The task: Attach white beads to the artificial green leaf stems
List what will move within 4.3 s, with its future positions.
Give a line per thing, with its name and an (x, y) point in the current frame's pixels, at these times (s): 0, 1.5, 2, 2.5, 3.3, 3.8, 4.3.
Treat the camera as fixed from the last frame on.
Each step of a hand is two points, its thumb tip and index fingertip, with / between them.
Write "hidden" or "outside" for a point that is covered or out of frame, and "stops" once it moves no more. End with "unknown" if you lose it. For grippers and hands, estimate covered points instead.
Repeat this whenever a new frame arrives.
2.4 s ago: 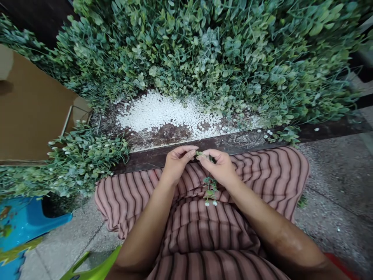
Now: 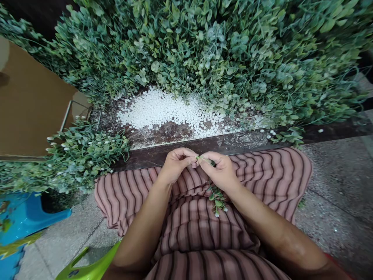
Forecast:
pale green leaf sprig: (216, 40) (216, 40) (216, 40) (216, 40) (216, 40) (217, 46) (258, 28)
left hand: (200, 158)/(195, 159) (100, 162)/(77, 151) (85, 176)/(74, 162) (88, 166)/(75, 163) (155, 158)/(160, 152) (164, 157)/(170, 154) (183, 151)/(185, 149)

